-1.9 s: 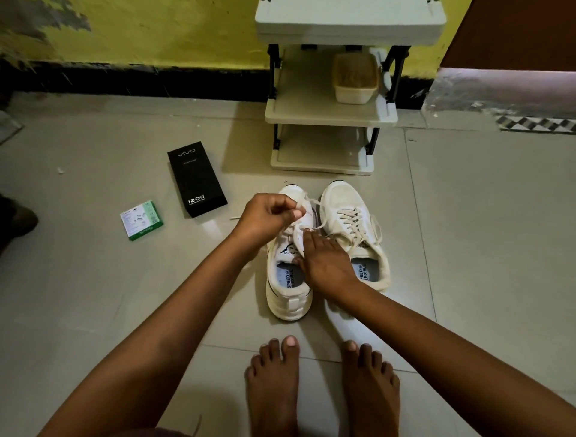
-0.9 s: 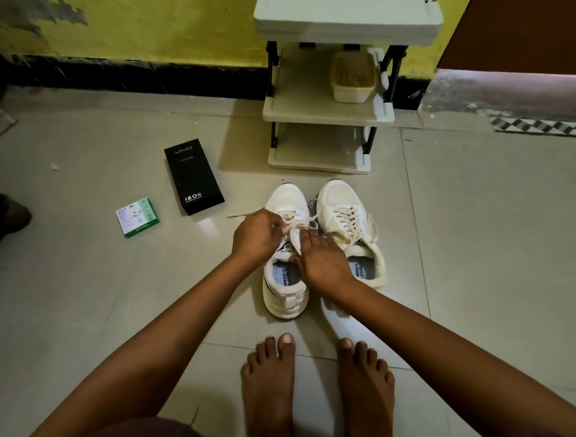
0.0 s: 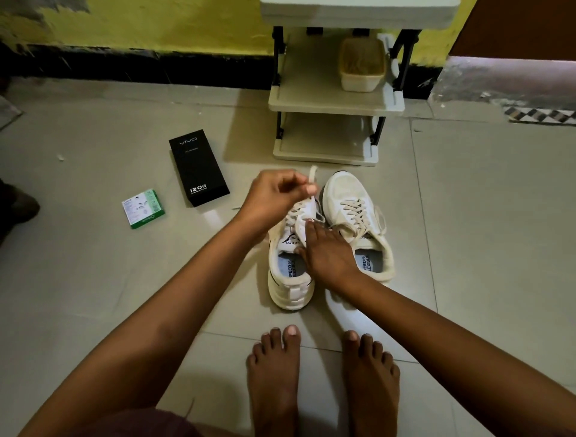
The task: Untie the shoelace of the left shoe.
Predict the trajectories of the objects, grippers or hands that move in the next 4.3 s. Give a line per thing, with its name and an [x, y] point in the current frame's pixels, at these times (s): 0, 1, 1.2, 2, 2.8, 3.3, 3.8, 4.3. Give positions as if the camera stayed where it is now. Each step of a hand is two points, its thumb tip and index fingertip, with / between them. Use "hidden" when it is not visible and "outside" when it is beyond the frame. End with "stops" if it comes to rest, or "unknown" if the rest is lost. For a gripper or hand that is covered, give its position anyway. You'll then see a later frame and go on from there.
white shoelace: [304, 198] [289, 210] [289, 211] [290, 209] [290, 211] [290, 212] [290, 208] [287, 212]
left hand: [312, 190]/[314, 187] [295, 252]/[287, 222] [297, 253]/[289, 229] [296, 252]/[285, 226] [298, 251]/[285, 222] [297, 251]/[284, 224] stops
right hand: [296, 242]/[308, 214] [292, 225]/[296, 217] [288, 224]/[285, 218] [300, 220]/[298, 212] [302, 216]/[300, 212] [299, 231]/[296, 212] [291, 204]/[292, 194] [293, 211]/[294, 209]

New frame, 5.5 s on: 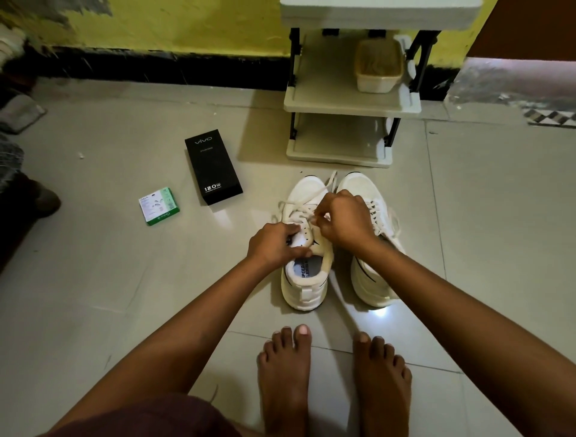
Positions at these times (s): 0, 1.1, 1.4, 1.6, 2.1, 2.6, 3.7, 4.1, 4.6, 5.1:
white shoelace: [301, 213] [304, 214] [305, 214] [290, 205] [308, 206] [307, 207] [314, 208] [311, 210] [308, 210] [307, 213]
left hand: [312, 250]/[299, 223] [312, 249]/[298, 224] [313, 248]/[298, 224] [313, 245]/[300, 226] [314, 250]/[299, 228] [283, 229]/[292, 223] [304, 217]/[307, 215] [308, 216]/[309, 217] [306, 216]/[301, 215] [295, 223]/[301, 219]
right hand: [311, 211]/[314, 209] [317, 230]/[311, 213] [309, 214]/[315, 216] [279, 201]/[288, 214] [331, 187]/[346, 163] [330, 234]/[328, 221] [312, 246]/[322, 216] stops

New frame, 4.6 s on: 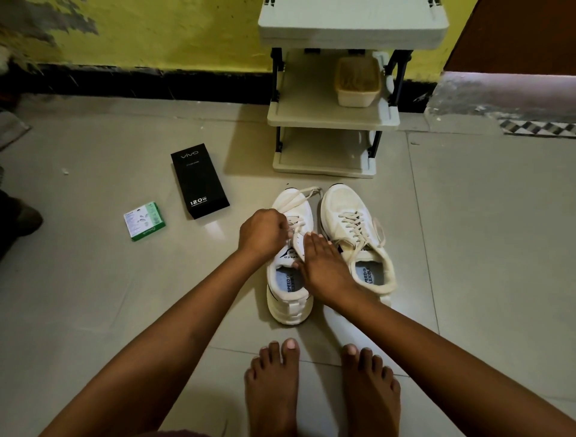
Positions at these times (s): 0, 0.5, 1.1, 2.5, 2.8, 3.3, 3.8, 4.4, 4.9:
left hand: [290, 228]/[286, 228] [280, 236]/[286, 232] [279, 233]/[283, 229] [294, 215]/[299, 214] [283, 241]/[289, 226] [295, 224]/[294, 216] [290, 213]/[297, 215] [296, 221]/[301, 220] [273, 190]/[257, 167]

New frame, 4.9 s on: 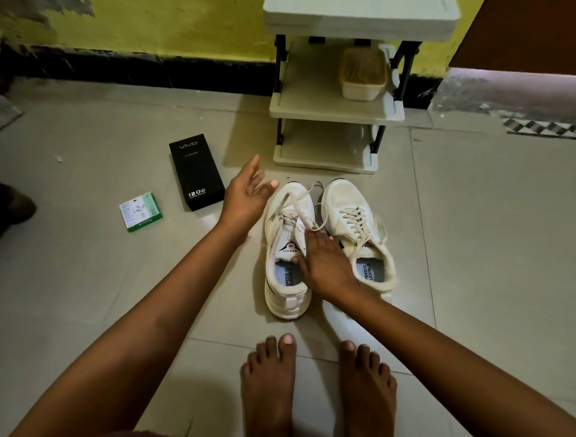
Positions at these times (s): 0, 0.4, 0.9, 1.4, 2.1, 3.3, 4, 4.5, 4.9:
left hand: [274, 183]/[257, 159] [287, 247]/[289, 216] [286, 261]/[284, 222] [294, 261]/[287, 236] stops
right hand: [294, 252]/[307, 225] [308, 205]/[322, 180] [285, 229]/[291, 218] [290, 221]/[296, 216] [296, 215]/[300, 209] [298, 234]/[296, 222] [298, 227]/[297, 214] [285, 208]/[284, 204] [296, 219]/[296, 219]

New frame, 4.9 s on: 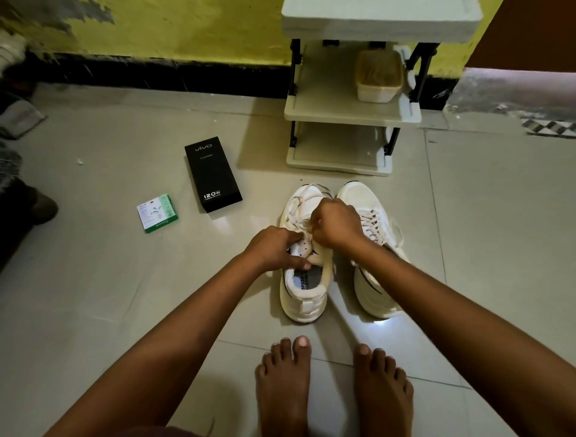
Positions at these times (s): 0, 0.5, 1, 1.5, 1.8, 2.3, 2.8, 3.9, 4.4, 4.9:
white shoelace: [302, 221] [300, 224] [300, 209] [301, 212] [301, 222] [301, 224] [297, 190] [296, 214] [298, 219] [298, 221]
left hand: [311, 264]/[301, 238] [311, 265]/[303, 234] [311, 263]/[302, 233] [311, 263]/[302, 233] [312, 264]/[303, 234] [312, 263]/[305, 234] [312, 263]/[302, 229] [307, 266]/[308, 225] [309, 266]/[306, 228] [303, 267]/[304, 231]
right hand: [311, 222]/[311, 221] [318, 230]/[314, 218] [301, 216]/[304, 200] [300, 207]/[303, 209] [317, 234]/[314, 223] [313, 233]/[311, 217] [309, 152]/[301, 156] [312, 217]/[312, 210] [303, 221]/[308, 221] [314, 219]/[316, 215]

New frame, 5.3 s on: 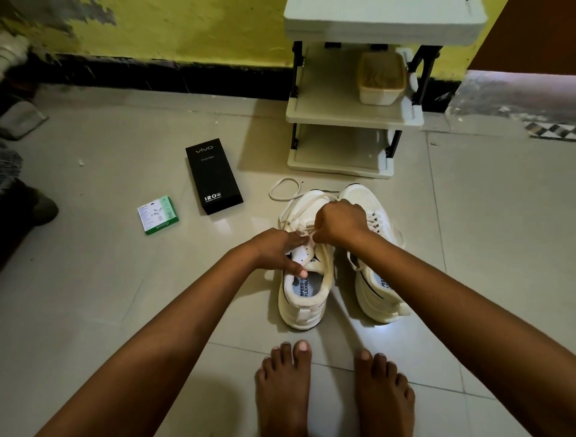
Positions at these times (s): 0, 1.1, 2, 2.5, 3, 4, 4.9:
white shoelace: [301, 226] [298, 225] [299, 226] [301, 218] [301, 227] [302, 211] [299, 228]
right hand: [317, 230]/[319, 223] [311, 231]/[315, 221] [311, 236]/[317, 223] [305, 212]/[304, 217] [324, 220]/[319, 218] [296, 201]/[298, 205] [322, 228]/[320, 221]

